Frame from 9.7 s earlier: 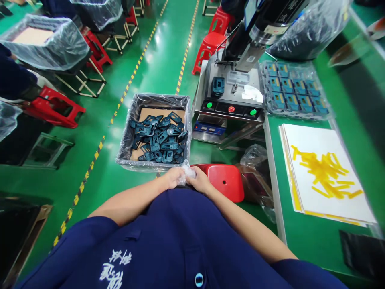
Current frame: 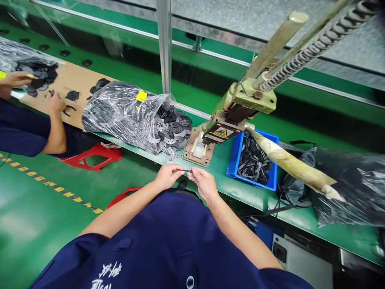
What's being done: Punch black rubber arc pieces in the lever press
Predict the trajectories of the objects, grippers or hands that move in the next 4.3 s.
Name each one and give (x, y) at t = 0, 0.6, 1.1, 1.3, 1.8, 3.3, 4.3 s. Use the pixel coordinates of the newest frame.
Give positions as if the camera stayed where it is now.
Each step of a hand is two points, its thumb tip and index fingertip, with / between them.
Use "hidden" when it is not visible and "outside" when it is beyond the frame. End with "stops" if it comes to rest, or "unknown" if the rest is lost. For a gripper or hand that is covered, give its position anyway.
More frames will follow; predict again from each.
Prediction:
tape-wrapped press lever: (292, 165) (292, 165) (292, 165) (292, 165) (292, 163) (240, 158) (240, 157)
small thin black strip: (186, 171) (191, 164) (193, 157) (191, 151) (200, 145) hidden hidden
left hand: (183, 172)/(184, 171) (188, 166)/(188, 165) (193, 156)/(191, 156) (193, 151)/(192, 153) (197, 144)/(201, 143) (184, 132)/(183, 130) (186, 135)/(185, 131)
right hand: (192, 169)/(191, 168) (197, 162)/(195, 163) (194, 156)/(194, 156) (190, 151)/(192, 152) (317, 150)/(296, 150) (228, 170)/(236, 169) (227, 169)/(238, 166)

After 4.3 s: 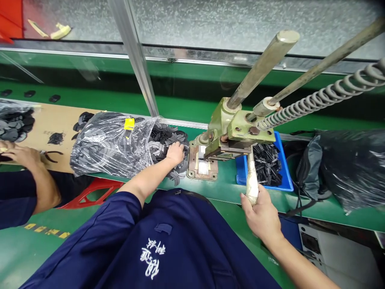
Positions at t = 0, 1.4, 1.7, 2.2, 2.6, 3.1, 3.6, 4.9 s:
black rubber arc piece: hidden (182, 160) (190, 154) (200, 156) (202, 157) (203, 155) (204, 158) hidden
left hand: (184, 154)/(183, 150) (182, 155)/(185, 157) (193, 159)/(190, 153) (202, 159)/(199, 161) (204, 160)/(200, 160) (203, 160)/(201, 160) (201, 153)/(203, 159) unknown

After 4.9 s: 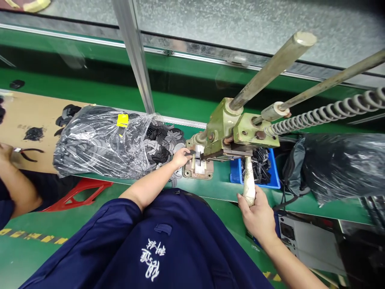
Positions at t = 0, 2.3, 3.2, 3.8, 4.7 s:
tape-wrapped press lever: (249, 181) hidden (321, 202) stops
black rubber arc piece: hidden (191, 155) (204, 197) (204, 200) (185, 121)

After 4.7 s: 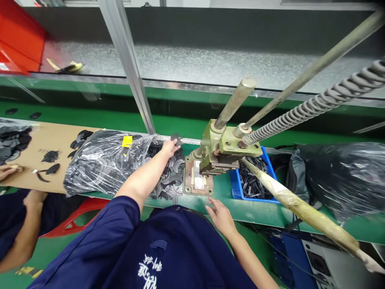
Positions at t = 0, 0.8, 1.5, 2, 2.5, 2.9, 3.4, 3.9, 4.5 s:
tape-wrapped press lever: (298, 206) (298, 206) (298, 206) (298, 206) (298, 206) (298, 206) (298, 206) (283, 206) (242, 190)
black rubber arc piece: (176, 140) (171, 133) stops
small thin black strip: hidden hidden hidden (222, 191) (200, 192) (200, 191) (198, 176) (198, 175) hidden
left hand: (177, 138)/(176, 138) (179, 194)/(178, 186) (181, 187)/(181, 183) (203, 198)/(202, 192) (197, 194)/(198, 192) (197, 195)/(198, 191) (195, 177)/(196, 176) (196, 174)/(196, 174) (184, 170)/(184, 168)

